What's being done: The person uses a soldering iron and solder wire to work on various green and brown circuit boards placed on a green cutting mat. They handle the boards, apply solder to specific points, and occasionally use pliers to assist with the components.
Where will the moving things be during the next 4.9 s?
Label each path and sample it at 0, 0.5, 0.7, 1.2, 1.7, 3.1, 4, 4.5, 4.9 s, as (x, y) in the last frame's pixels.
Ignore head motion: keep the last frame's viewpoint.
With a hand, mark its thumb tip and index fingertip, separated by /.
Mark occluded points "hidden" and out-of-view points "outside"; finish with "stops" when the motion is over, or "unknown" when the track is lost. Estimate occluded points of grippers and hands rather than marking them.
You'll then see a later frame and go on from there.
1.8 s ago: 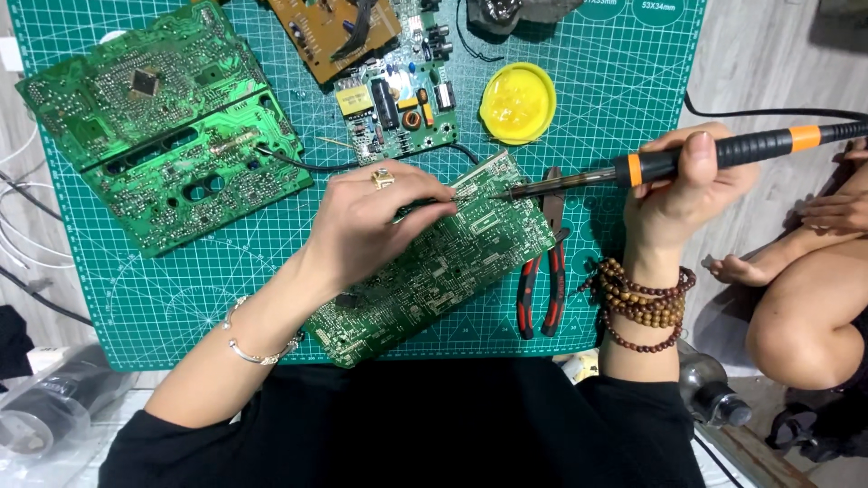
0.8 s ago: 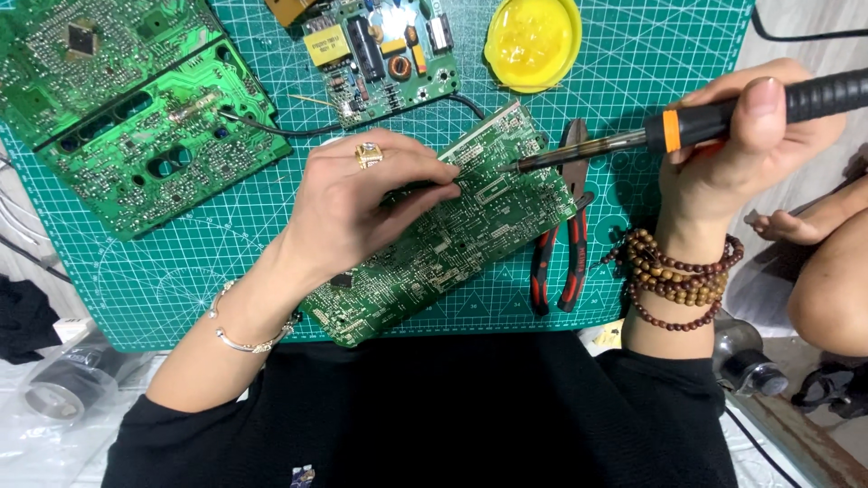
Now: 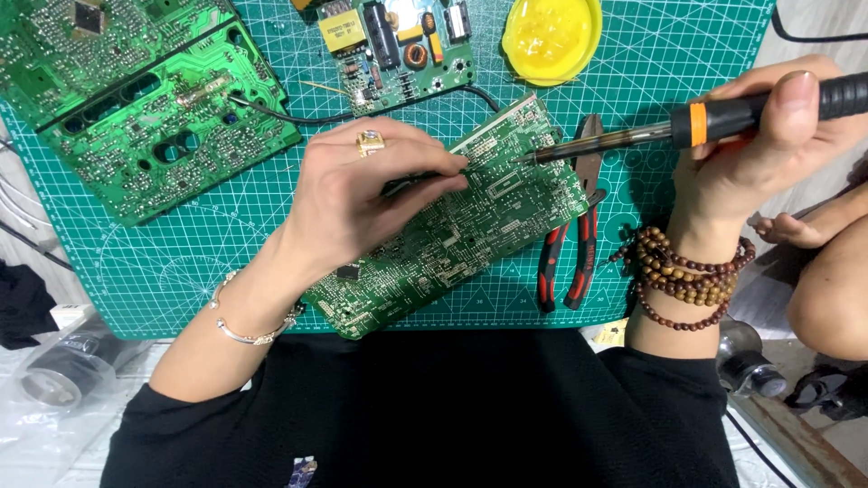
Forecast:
black and orange soldering iron: (719, 119) (721, 121) (726, 123) (804, 96) (801, 99) (820, 39) (744, 141) (752, 155) (754, 157)
long green and brown circuit board: (448, 221) (448, 221) (448, 221) (448, 221) (448, 221) (446, 199) (451, 224) stops
solder wire spool: hidden hidden hidden hidden (353, 153) (353, 153) (353, 153) (353, 153) (391, 189)
black tweezers: (414, 178) (406, 178) (409, 178) (345, 158) (272, 137) (374, 241) (375, 232) (379, 218) (380, 218)
left hand: (466, 186)/(458, 167) (462, 183)/(455, 168) (462, 186)/(454, 169) (400, 143)/(420, 143) (308, 130)/(303, 112) (401, 270)/(365, 199) (373, 188)/(364, 167) (411, 216)/(374, 148) (381, 224)/(362, 194)
right hand: (791, 85)/(731, 99) (795, 85)/(727, 105) (802, 88)/(731, 105) outside/(801, 74) outside/(797, 86) outside/(798, 32) (812, 155)/(791, 167) (835, 175)/(798, 184) (815, 170)/(775, 188)

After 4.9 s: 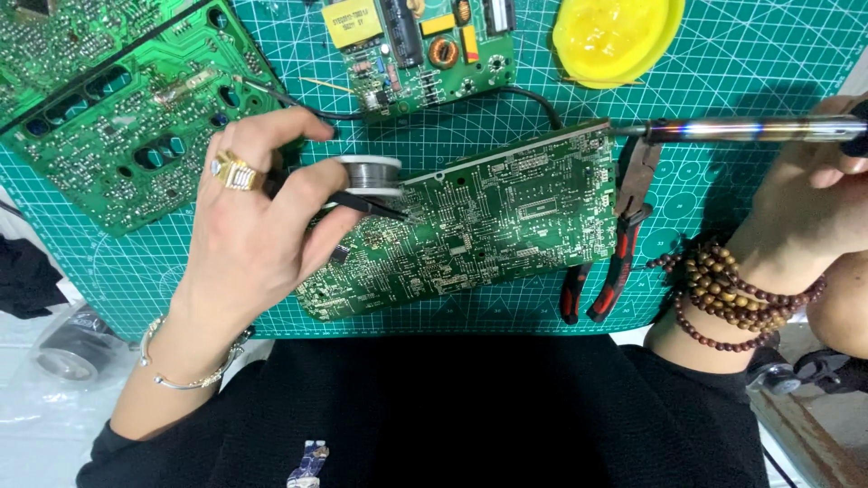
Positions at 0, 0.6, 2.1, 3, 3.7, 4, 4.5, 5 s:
black and orange soldering iron: (830, 129) outside (748, 34) outside outside outside outside outside
long green and brown circuit board: (458, 225) (458, 225) (458, 225) (458, 225) (458, 225) (458, 225) (450, 178) (501, 280)
solder wire spool: (366, 176) (298, 172) (479, 196) (359, 190) (317, 111) (311, 114) stops
black tweezers: (359, 203) (306, 245) (462, 150) (320, 151) (345, 95) (372, 159) (405, 240) (382, 305)
left hand: (360, 212)/(337, 172) (280, 181)/(292, 125) (463, 160)/(498, 124) (340, 166)/(390, 125) (324, 98)/(329, 62) (279, 134)/(306, 112) (417, 238)/(418, 189) (377, 283)/(351, 261)
right hand: outside/(848, 170) outside/(815, 87) (635, 103)/(692, 104) (734, 35)/(800, 39) outside outside outside outside

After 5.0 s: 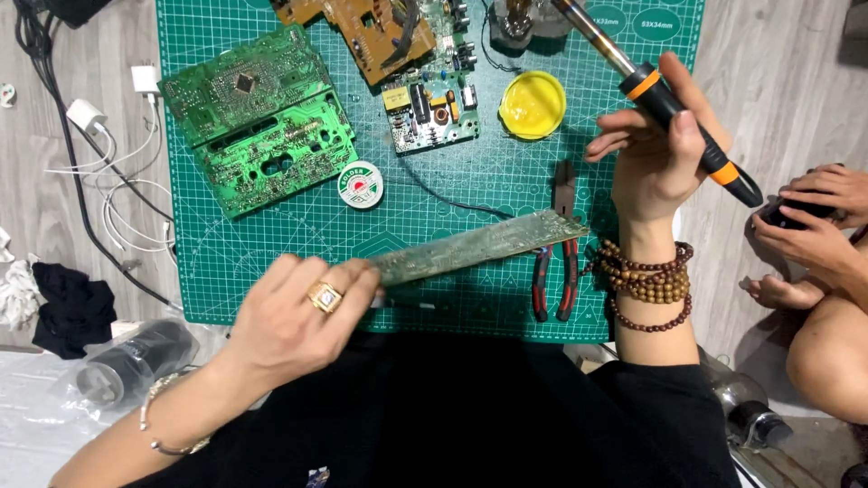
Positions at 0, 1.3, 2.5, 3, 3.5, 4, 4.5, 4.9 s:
black and orange soldering iron: (654, 96) (658, 108) (672, 117) (664, 119) (677, 114) (672, 104) (655, 86) (668, 86)
long green and brown circuit board: (454, 251) (403, 293) (416, 243) (416, 276) (408, 249) (410, 261) (414, 267) (294, 255)
black tweezers: (387, 301) (349, 276) (310, 290) (355, 271) (319, 263) hidden hidden hidden
left hand: (385, 285)/(370, 268) (356, 281)/(366, 286) (315, 278)/(318, 262) (357, 269)/(360, 271) (323, 247)/(334, 248) (416, 297)/(383, 231) (434, 320)/(404, 235) (337, 299)/(283, 201)
right hand: (683, 114)/(667, 58) (687, 130)/(668, 76) (698, 137)/(671, 95) (711, 152)/(679, 91) (724, 183)/(669, 124) (741, 125)/(687, 62) (714, 93)/(665, 49) (730, 92)/(678, 46)

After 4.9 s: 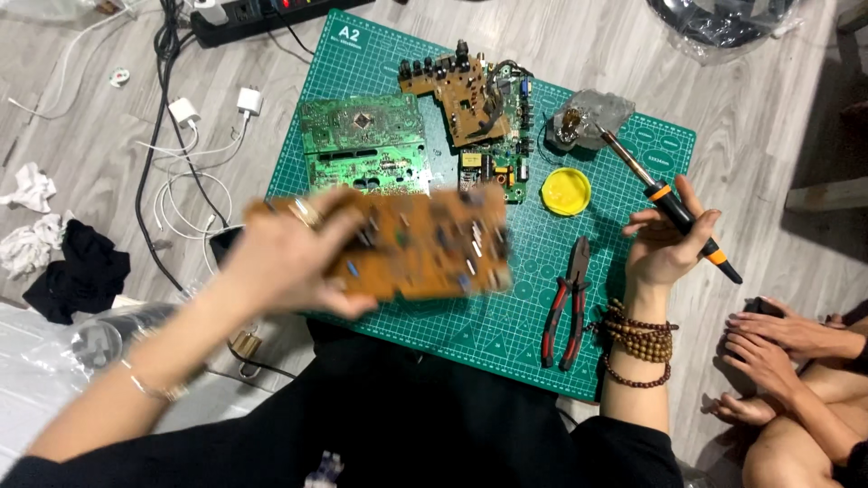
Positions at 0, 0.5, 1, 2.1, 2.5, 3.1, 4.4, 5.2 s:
black and orange soldering iron: (667, 203) (683, 212) (687, 207) (676, 204) (676, 206) (666, 207) (451, 125) (492, 115)
long green and brown circuit board: (380, 244) (421, 82) (377, 68) (377, 68) (377, 68) (377, 68) (377, 68) (384, 76)
square green circuit board with slots: (366, 149) (366, 149) (366, 149) (253, 181) (172, 147) (156, 95) (348, 123) (104, 95)
black tweezers: hidden (402, 80) hidden (174, 211) (206, 243) (198, 190) (338, 208) (50, 269)
left hand: (374, 306)/(354, 211) (400, 140)/(397, 57) (340, 63)/(321, 74) (206, 199)/(199, 230) (192, 215)/(186, 256) (175, 169)/(174, 203) (342, 187)/(344, 215) (83, 219)/(101, 262)
right hand: (713, 216)/(676, 178) (734, 229)/(689, 189) (725, 223)/(695, 182) (709, 218)/(679, 187) (711, 215)/(683, 182) (704, 217)/(668, 183) (414, 155)/(419, 130) (471, 136)/(464, 118)

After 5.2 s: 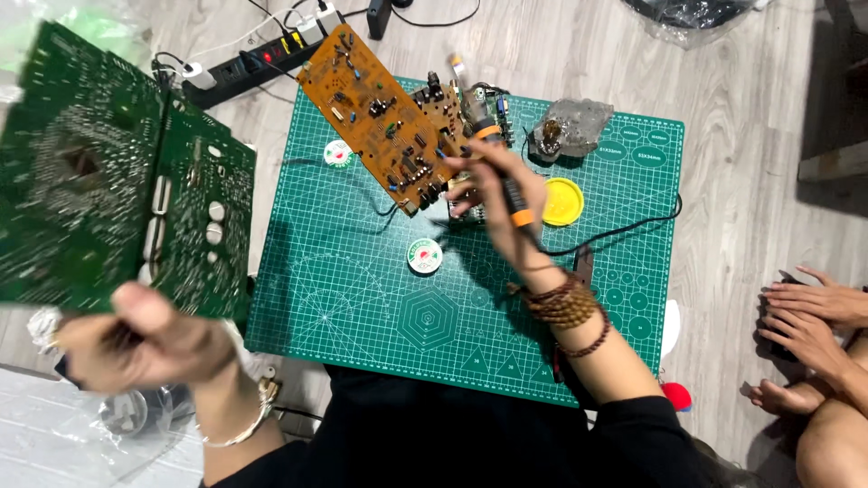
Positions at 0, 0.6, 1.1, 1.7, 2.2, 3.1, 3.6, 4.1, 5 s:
black and orange soldering iron: (491, 141) (684, 175) (712, 193) (703, 186) (695, 181) (699, 196) (702, 196) (699, 192) (690, 196)
square green circuit board with slots: (136, 183) (213, 267) (471, 352) (415, 286) (471, 334) (505, 327) (514, 310) stops
black tweezers: (102, 346) (287, 349) (395, 351) (325, 302) (366, 307) (430, 315) hidden hidden hidden
left hand: (126, 296)/(145, 331) (91, 400)/(100, 408) (417, 350)/(400, 375) (352, 301)/(333, 330) (410, 343)/(398, 367) (445, 317)/(443, 298) (541, 483)/outside (551, 482)/outside outside
right hand: (474, 163)/(465, 147) (732, 220)/(732, 142) (762, 231)/(714, 174) unknown

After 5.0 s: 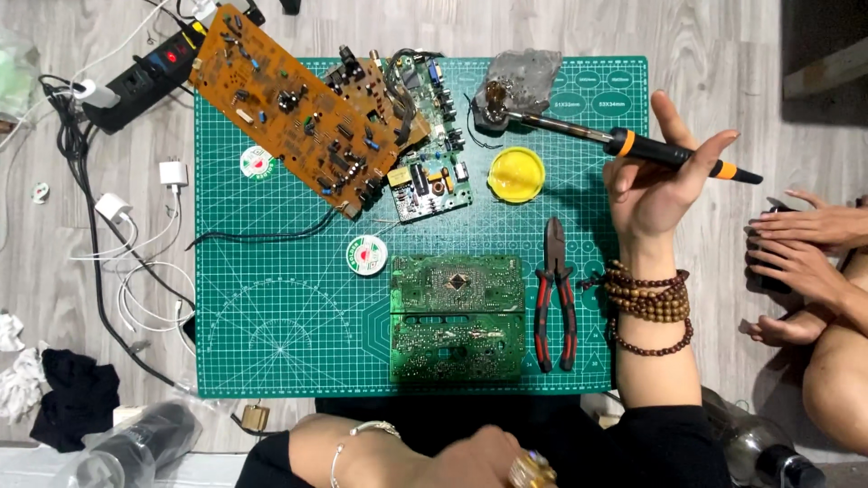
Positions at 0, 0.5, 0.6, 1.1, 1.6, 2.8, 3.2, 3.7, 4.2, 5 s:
black and orange soldering iron: (640, 146) (659, 126) (644, 156) (643, 151) (646, 151) (632, 146) (629, 131) (623, 121) (620, 121) (629, 147)
square green circuit board with slots: (457, 317) (457, 317) (457, 317) (457, 317) (457, 317) (455, 290) (456, 289) (448, 283) stops
black tweezers: hidden hidden hidden hidden hidden (459, 349) (415, 308) (358, 256) (298, 201) (364, 237)
left hand: outside/(500, 476) outside/(535, 484) outside/(535, 485) (567, 443)/(563, 468) (562, 428)/(587, 441) (476, 359)/(471, 309) (426, 266)/(429, 258) (386, 207)/(386, 195) (285, 189)/(294, 185) (366, 246)/(366, 232)
right hand: (728, 142)/(651, 94) (726, 136)/(644, 93) (734, 131)/(651, 86) (731, 148)/(651, 98) (726, 157)/(651, 102) (680, 127)/(641, 141) (658, 111)/(640, 128) (652, 106)/(634, 115) (655, 103)/(627, 107) (665, 131)/(637, 140)

